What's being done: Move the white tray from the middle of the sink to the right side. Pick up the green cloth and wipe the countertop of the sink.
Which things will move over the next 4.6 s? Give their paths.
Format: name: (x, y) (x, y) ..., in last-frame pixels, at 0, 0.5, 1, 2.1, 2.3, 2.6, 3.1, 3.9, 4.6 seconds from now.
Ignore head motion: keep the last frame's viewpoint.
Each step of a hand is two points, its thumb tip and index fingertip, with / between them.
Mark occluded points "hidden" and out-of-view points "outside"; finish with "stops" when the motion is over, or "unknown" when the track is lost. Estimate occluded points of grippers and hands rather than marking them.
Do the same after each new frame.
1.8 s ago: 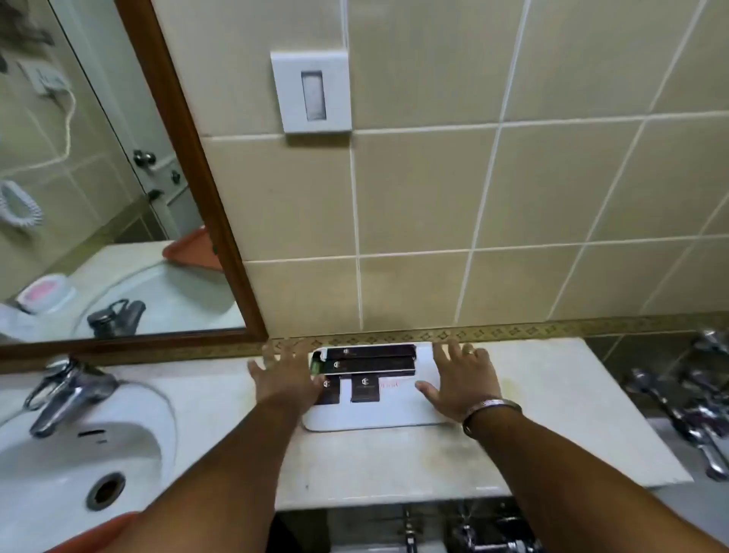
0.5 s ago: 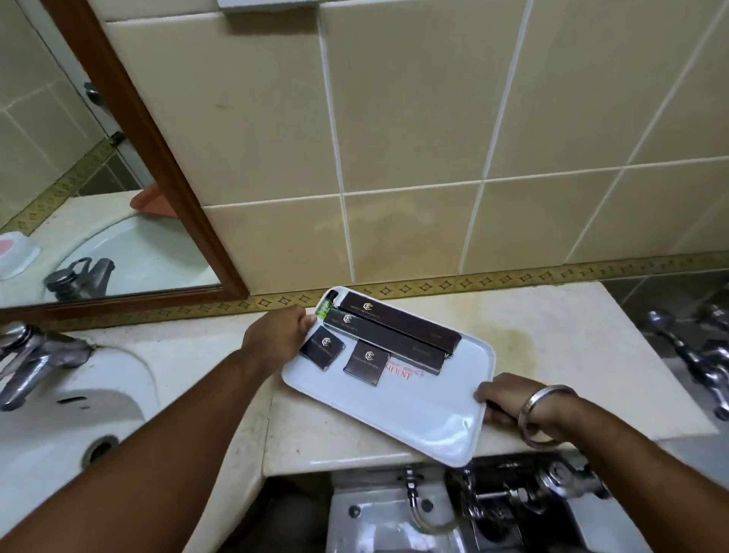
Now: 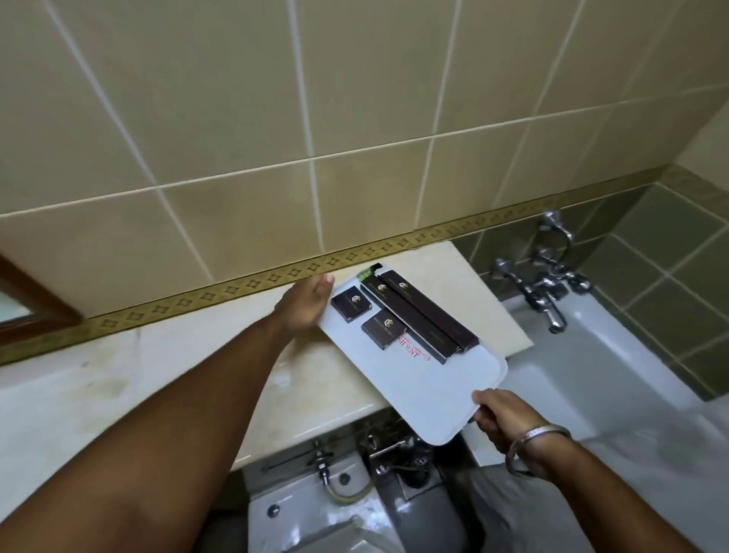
white tray with toiletries: (408, 352) (461, 315) (451, 291) stops
green cloth: hidden hidden hidden outside outside outside (300, 364) (263, 333) (205, 360)
left hand: (333, 275)/(333, 290) (402, 270)/(398, 250) (383, 299)/(377, 265) outside outside outside (180, 385)/(180, 372) (103, 439)/(32, 438) (101, 436)/(33, 429)
right hand: (475, 396)/(484, 417) (516, 362)/(521, 376) (504, 353)/(498, 387) outside outside outside (337, 372)/(335, 367) (246, 332)/(240, 306) (192, 378)/(174, 353)

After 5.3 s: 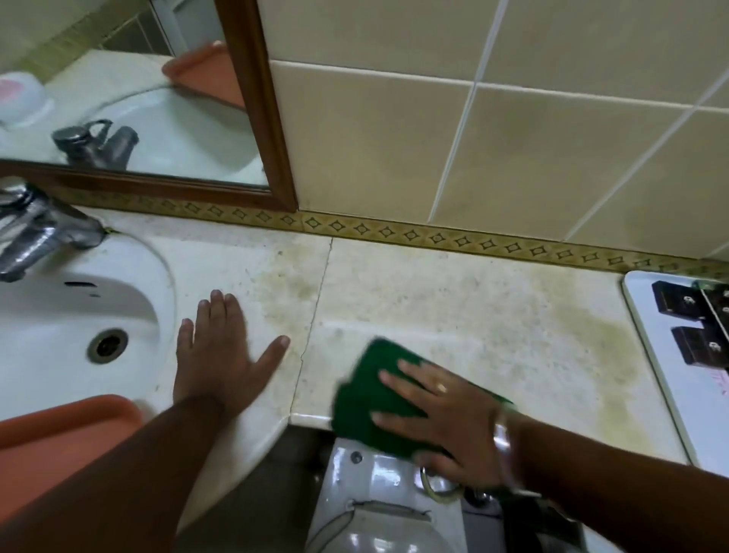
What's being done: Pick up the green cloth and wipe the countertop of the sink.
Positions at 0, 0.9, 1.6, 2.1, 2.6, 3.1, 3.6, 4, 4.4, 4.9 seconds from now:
green cloth: (410, 413) (376, 298) (297, 269) (337, 361) (302, 384) (255, 407) (279, 297) (316, 288) (321, 325) (346, 365)
left hand: (280, 335)/(225, 296) (280, 334)/(226, 292) (216, 254)/(198, 227) (213, 254)/(198, 226) (213, 253)/(199, 227) (214, 255)/(199, 228) (212, 254)/(200, 226) (213, 254)/(200, 226) (214, 254)/(202, 227) (209, 257)/(199, 232)
right hand: (415, 452)/(377, 409) (356, 304)/(348, 264) (284, 270)/(268, 245) (343, 380)/(307, 367) (307, 409)/(272, 387) (263, 437)/(223, 411) (263, 311)/(244, 278) (297, 289)/(282, 256) (315, 334)/(288, 304) (340, 384)/(315, 344)

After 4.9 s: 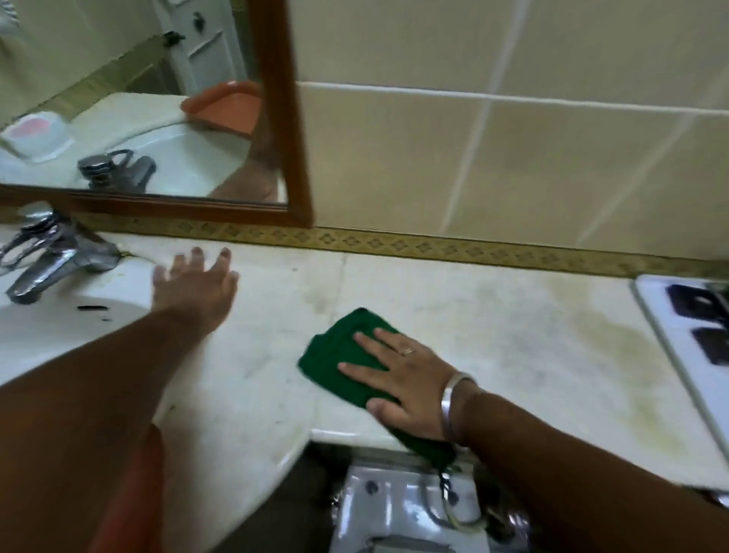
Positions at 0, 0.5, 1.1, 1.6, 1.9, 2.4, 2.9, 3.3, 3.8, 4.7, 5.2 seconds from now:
green cloth: (374, 379) (677, 431) (655, 373) (566, 367) (579, 312) (562, 335) (563, 398) (601, 315) (621, 322) (642, 405) (638, 378)
left hand: (231, 273)/(221, 250) (435, 342)/(415, 303) (444, 341)/(422, 303) (448, 343)/(424, 304) (444, 345)/(421, 304) (432, 342)/(422, 301) (428, 341)/(409, 298) (430, 341)/(408, 299) (428, 345)/(404, 307) (437, 343)/(413, 301) (438, 339)/(415, 296)
right hand: (368, 399)/(341, 357) (624, 427)/(613, 379) (612, 363)/(614, 325) (521, 378)/(513, 336) (533, 299)/(564, 280) (524, 341)/(521, 300) (539, 429)/(519, 378) (565, 307)/(572, 277) (581, 309)/(593, 279) (588, 426)/(578, 371) (587, 392)/(584, 343)

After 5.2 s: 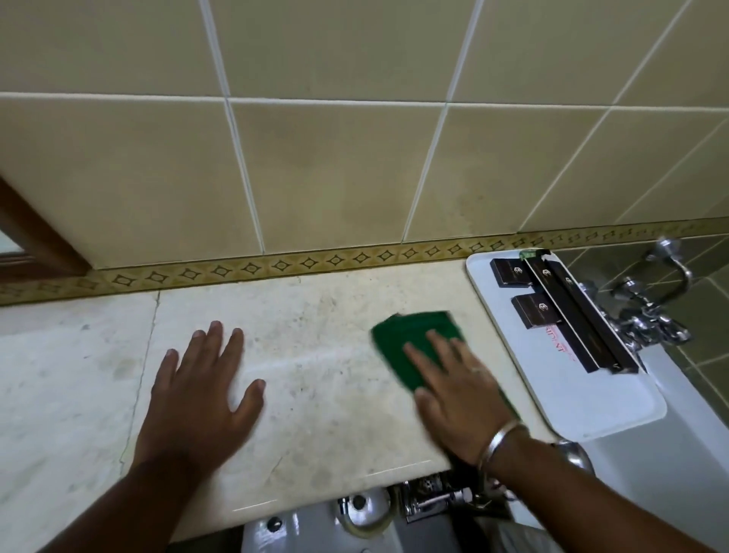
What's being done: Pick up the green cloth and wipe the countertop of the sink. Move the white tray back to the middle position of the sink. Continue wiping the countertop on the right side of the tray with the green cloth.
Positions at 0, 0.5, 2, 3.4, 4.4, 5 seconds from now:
white tray with toiletries: (559, 340) (559, 340) hidden (453, 358) (299, 330) (272, 332)
green cloth: (439, 374) (434, 366) (43, 380) (35, 381) (35, 381) (20, 387)
left hand: (257, 378)/(237, 329) (257, 379)/(237, 332) (30, 485)/(20, 396) (365, 383)/(380, 408) (88, 413)/(68, 447) outside
right hand: (418, 387)/(411, 337) (416, 373)/(402, 328) (110, 408)/(61, 353) (561, 403)/(574, 442) (284, 310)/(298, 301) (52, 332)/(81, 317)

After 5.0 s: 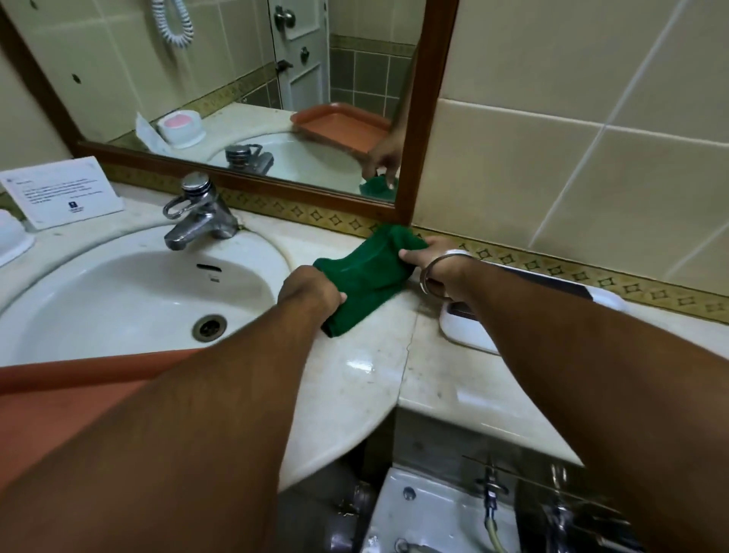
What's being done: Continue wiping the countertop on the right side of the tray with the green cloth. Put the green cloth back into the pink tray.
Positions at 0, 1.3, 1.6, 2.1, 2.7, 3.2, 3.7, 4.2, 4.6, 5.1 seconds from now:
green cloth: (364, 278) outside outside outside outside outside outside outside outside (611, 454)
left hand: (349, 296)/(316, 291) (697, 505)/(660, 421) (692, 505)/(651, 420) (686, 496)/(648, 414) (690, 504)/(647, 418) (695, 500)/(652, 415) (691, 499)/(650, 416) outside/(675, 408) outside/(686, 434) (553, 475)/(534, 440)
right hand: (398, 251)/(406, 249) outside (705, 371)/(707, 330) outside outside outside/(722, 354) outside outside/(699, 420) outside (708, 460)/(713, 458)

